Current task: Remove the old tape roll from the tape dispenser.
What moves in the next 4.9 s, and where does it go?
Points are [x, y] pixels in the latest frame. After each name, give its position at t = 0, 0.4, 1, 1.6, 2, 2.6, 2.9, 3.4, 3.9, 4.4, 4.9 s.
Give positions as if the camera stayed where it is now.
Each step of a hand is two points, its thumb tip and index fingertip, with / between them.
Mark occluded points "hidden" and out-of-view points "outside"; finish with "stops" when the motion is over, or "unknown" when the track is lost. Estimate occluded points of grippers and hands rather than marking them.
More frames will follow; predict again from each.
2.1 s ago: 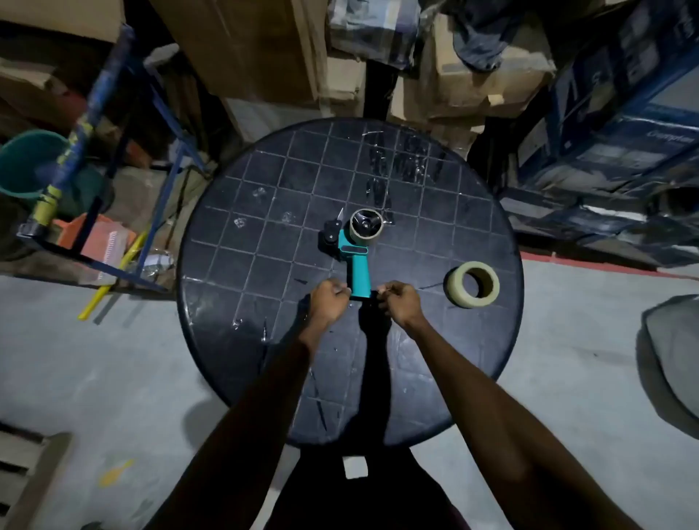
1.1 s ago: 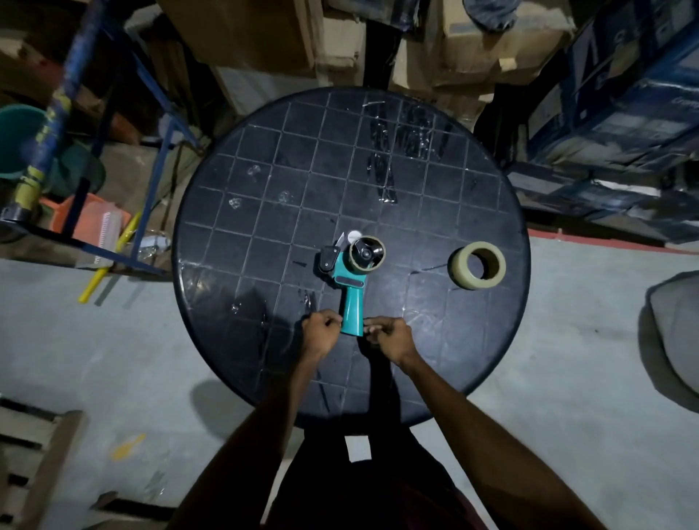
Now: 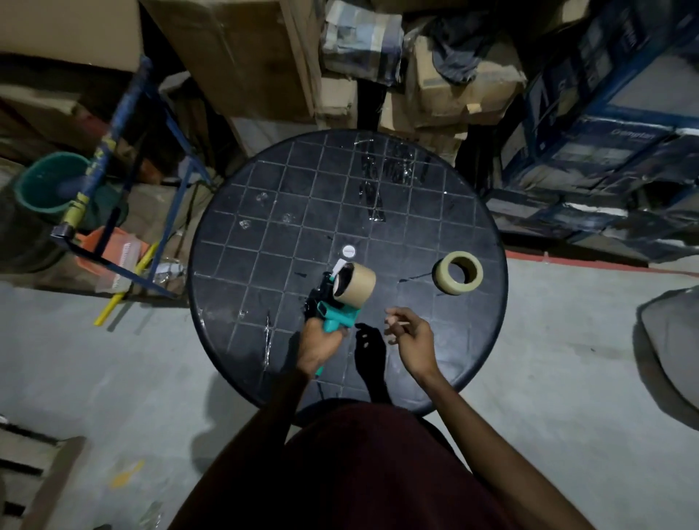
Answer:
teal tape dispenser: [336, 309] [349, 320] [347, 325] [343, 289] [340, 279] [325, 279] [329, 277] [336, 297] [337, 315] [334, 292] [332, 287]
empty brown cardboard tape roll: [354, 284] [335, 282] [354, 290] [391, 303] [395, 309] [382, 311] [386, 310] [374, 301] [368, 313] [362, 290] [354, 294]
left hand: [347, 330]/[341, 335] [356, 348]/[345, 349] [358, 356]/[356, 353] [317, 328]/[307, 317] [321, 319]/[306, 314] [315, 305]/[298, 313] [318, 305]/[303, 309] [320, 326]/[315, 316] [335, 341]/[332, 322] [327, 312]/[326, 299] [315, 301]/[314, 281]
right hand: [392, 320]/[386, 316] [366, 291]/[370, 267] [362, 298]/[370, 269] [373, 343]/[412, 280] [383, 345]/[421, 282] [367, 347]/[412, 296] [370, 341]/[418, 291] [381, 295]/[376, 299] [375, 301]/[380, 313] [370, 289]/[373, 300] [362, 304]/[366, 307]

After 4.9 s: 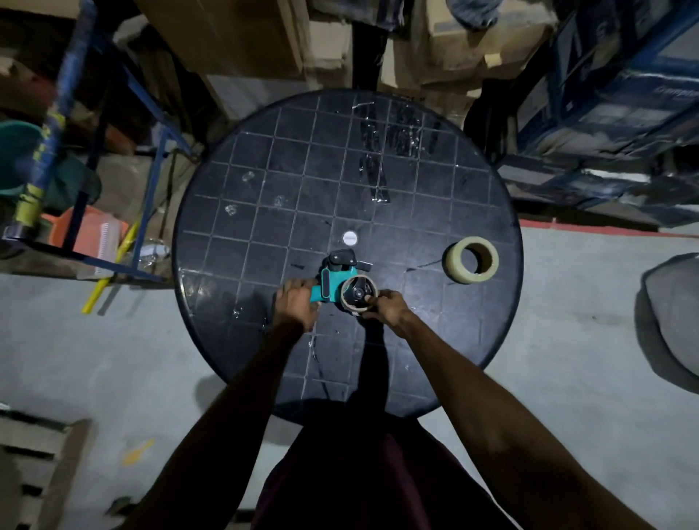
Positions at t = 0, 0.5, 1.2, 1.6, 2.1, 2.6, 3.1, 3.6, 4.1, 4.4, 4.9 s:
empty brown cardboard tape roll: [358, 293] [357, 297] [355, 305] stops
left hand: [315, 302]/[313, 278] [344, 305]/[345, 307] [344, 304]/[343, 301] [345, 304]/[342, 307] [344, 302]/[340, 304] [342, 306]/[335, 303] [341, 312]/[339, 302] [339, 308]/[335, 297] [340, 307]/[340, 299] [338, 306]/[337, 296] [335, 307]/[335, 294]
right hand: [368, 303]/[371, 304] [371, 292]/[370, 288] [362, 301]/[366, 304] [362, 301]/[367, 306] [361, 302]/[368, 308] [356, 313]/[361, 321] [359, 308]/[364, 300] [357, 312]/[364, 311] [358, 305]/[359, 297] [357, 305]/[366, 299] [358, 307]/[361, 297]

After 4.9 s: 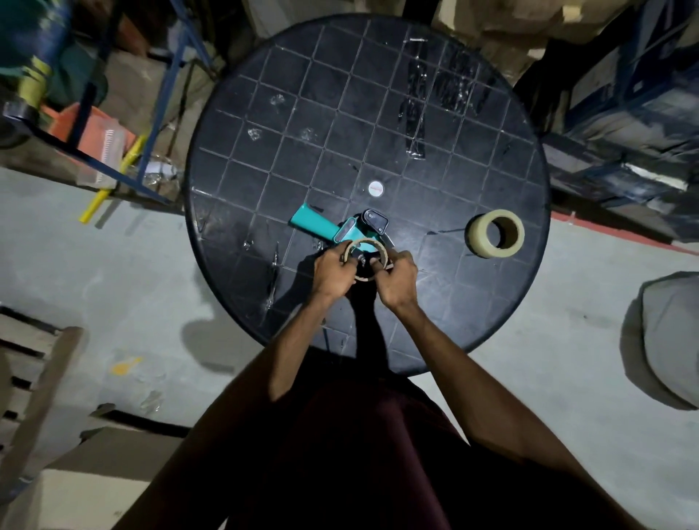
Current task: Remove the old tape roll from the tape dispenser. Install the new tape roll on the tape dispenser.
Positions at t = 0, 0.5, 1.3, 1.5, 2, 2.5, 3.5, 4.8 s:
empty brown cardboard tape roll: [366, 259] [290, 259] [244, 244] stops
full yellowish tape roll: [496, 234] [496, 234] [496, 234] [496, 234] [496, 234] [497, 234] [436, 295] [371, 303]
left hand: [353, 256]/[355, 243] [259, 281]/[252, 273] [218, 298]/[223, 289] [235, 289]/[243, 285] [343, 280]/[350, 277] [406, 293]/[411, 289] [388, 324]/[385, 319] [360, 307]/[361, 297]
right hand: [377, 260]/[380, 251] [304, 258]/[302, 250] [261, 253]/[260, 252] [290, 271]/[285, 270] [415, 283]/[406, 282] [495, 264]/[502, 243] [459, 303]/[467, 302] [396, 308]/[396, 305]

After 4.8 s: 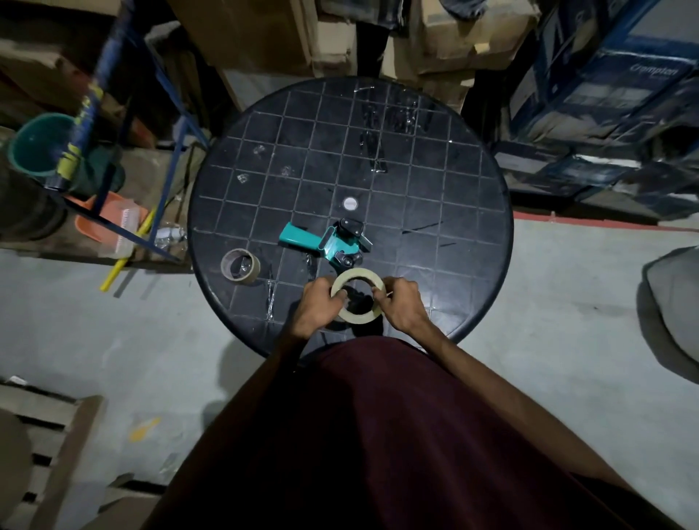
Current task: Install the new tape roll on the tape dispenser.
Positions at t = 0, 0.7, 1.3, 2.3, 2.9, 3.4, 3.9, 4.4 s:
full yellowish tape roll: [358, 295] [349, 259] stops
left hand: [343, 291]/[344, 285] [334, 271]/[337, 238] [339, 284]/[338, 232] [338, 276]/[334, 230] [335, 280]/[335, 233] [332, 276]/[327, 240] [334, 269]/[332, 233] [340, 277]/[326, 238]
right hand: [375, 287]/[377, 288] [364, 261]/[373, 260] [361, 269]/[371, 270] [356, 275]/[359, 233] [360, 267]/[357, 243] [363, 272]/[357, 231] [363, 273]/[353, 231] [368, 267]/[348, 229]

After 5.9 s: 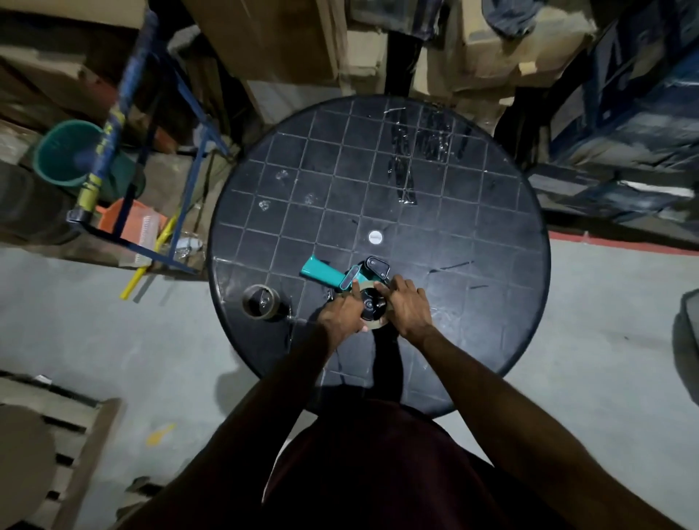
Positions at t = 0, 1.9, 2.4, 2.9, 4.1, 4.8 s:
teal tape dispenser: [353, 276] [353, 276] [353, 276] [353, 276] [353, 276] [350, 296]
right hand: [391, 307]/[380, 281] [381, 328]/[380, 281] [376, 323]/[387, 286] [369, 328]/[385, 287] [381, 319]/[389, 284] [400, 348]/[408, 327]

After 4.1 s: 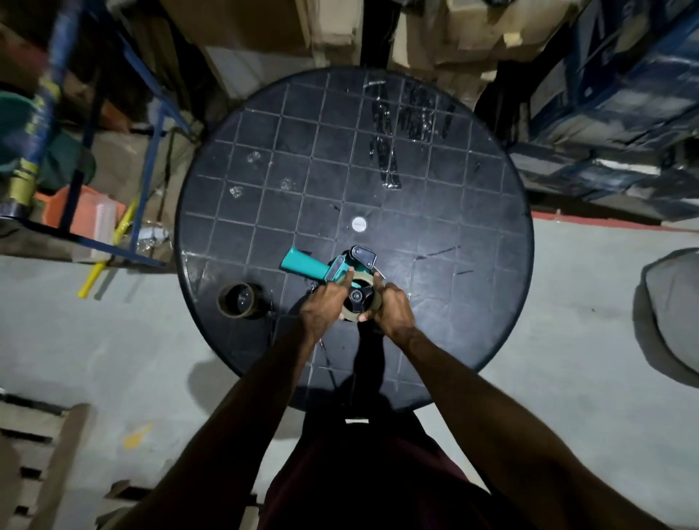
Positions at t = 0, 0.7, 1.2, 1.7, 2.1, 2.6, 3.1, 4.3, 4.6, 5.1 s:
teal tape dispenser: [336, 269] [336, 290] [358, 318] [365, 337] [370, 341] [373, 341] [375, 337] [379, 342] stops
full yellowish tape roll: [357, 296] [363, 303] [385, 317] [390, 321] [391, 318] [387, 316] [383, 306] [384, 310] stops
left hand: [334, 301]/[349, 265] [317, 312]/[317, 296] [365, 349]/[361, 345] [366, 367]/[365, 362] [339, 360]/[353, 352] [354, 331]/[348, 300] [355, 325]/[358, 302] [385, 340]/[353, 326] [371, 336]/[351, 322] [387, 345]/[357, 312]
right hand: [370, 313]/[376, 275] [391, 342]/[398, 320] [391, 330]/[384, 314] [386, 333]/[382, 331] [375, 354]/[398, 316] [381, 369]/[394, 314] [397, 366]/[390, 306] [399, 366]/[389, 312] stops

